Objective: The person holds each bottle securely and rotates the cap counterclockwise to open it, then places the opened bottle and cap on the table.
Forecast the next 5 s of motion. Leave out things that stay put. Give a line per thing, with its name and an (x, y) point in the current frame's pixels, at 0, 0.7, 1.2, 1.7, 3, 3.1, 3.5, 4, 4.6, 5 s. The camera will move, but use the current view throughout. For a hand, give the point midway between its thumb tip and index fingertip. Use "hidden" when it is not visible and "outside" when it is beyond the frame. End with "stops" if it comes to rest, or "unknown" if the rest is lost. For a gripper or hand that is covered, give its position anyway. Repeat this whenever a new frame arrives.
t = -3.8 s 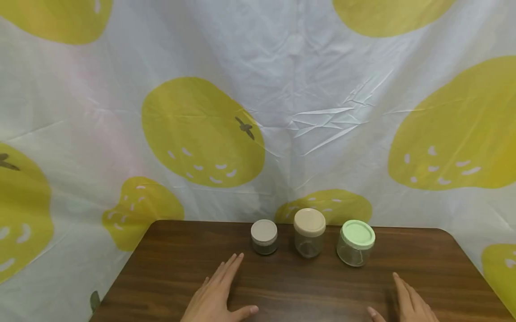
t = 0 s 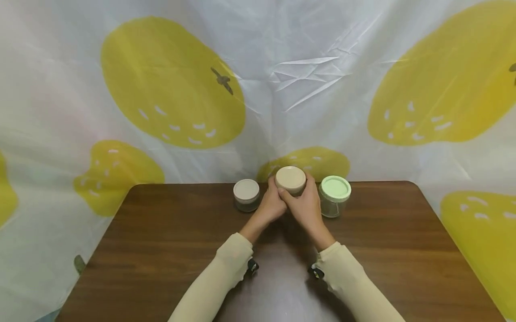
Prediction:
tall clear plastic jar: (289, 198) (290, 196) (291, 201) (291, 216) (274, 253) (274, 254) (271, 253) stops
beige screw lid: (290, 178) (290, 177) (292, 181) (292, 195) (290, 241) stops
left hand: (287, 185) (285, 183) (290, 190) (289, 201) (284, 242) (283, 244) (280, 244) stops
right hand: (294, 178) (292, 177) (293, 181) (293, 195) (287, 239) (286, 241) (288, 233) (286, 237) stops

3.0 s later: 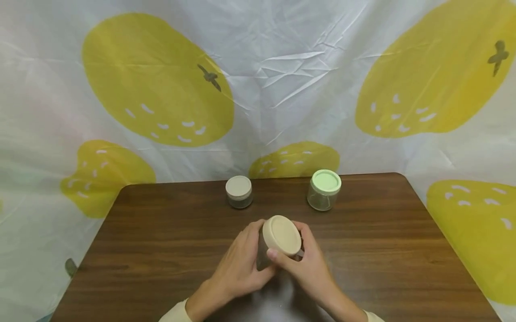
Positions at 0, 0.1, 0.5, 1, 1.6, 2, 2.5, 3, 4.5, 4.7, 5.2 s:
tall clear plastic jar: (267, 248) (266, 249) (263, 248) (264, 249) (263, 247) (262, 246) (262, 242) (263, 239) (262, 236) stops
right hand: (278, 234) (278, 236) (280, 228) (278, 232) (277, 232) (276, 232) (276, 229) (276, 226) (277, 226) (276, 225) (280, 221)

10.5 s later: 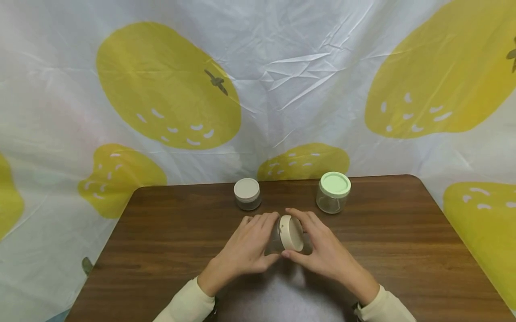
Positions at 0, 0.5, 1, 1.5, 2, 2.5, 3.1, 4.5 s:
right hand: (287, 227) (293, 220) (291, 226) (286, 220) (285, 221) (286, 217) (288, 220) (290, 222)

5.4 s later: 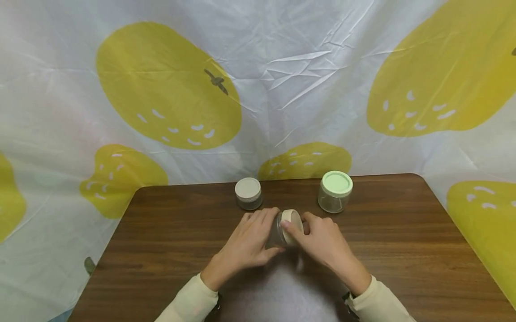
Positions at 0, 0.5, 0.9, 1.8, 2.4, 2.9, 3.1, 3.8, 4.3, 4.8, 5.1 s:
tall clear plastic jar: (272, 231) (272, 229) (272, 228) (278, 219) (279, 204) (284, 194) (285, 193) (287, 191) stops
beige screw lid: (292, 227) (292, 225) (293, 225) (306, 226) (304, 228) (300, 229) (299, 227) (297, 226) (294, 228) (291, 229) (289, 227)
left hand: (283, 226) (281, 225) (281, 224) (282, 214) (283, 196) (288, 187) (290, 187) (290, 183) (291, 184) (292, 183) (292, 178)
right hand: (293, 220) (289, 218) (291, 219) (305, 222) (306, 226) (302, 226) (302, 225) (298, 219) (297, 227) stops

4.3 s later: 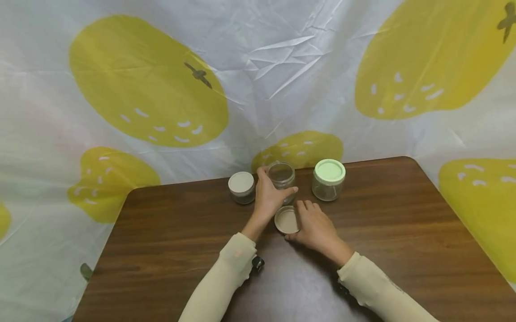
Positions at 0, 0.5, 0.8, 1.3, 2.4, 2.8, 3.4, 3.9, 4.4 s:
left hand: (284, 176) (285, 176) (285, 170) (292, 166) (319, 179) (318, 176) (322, 177) (326, 174) (324, 179)
right hand: (292, 219) (290, 219) (290, 216) (312, 191) (335, 169) (331, 168) (329, 171) (331, 166) (325, 175)

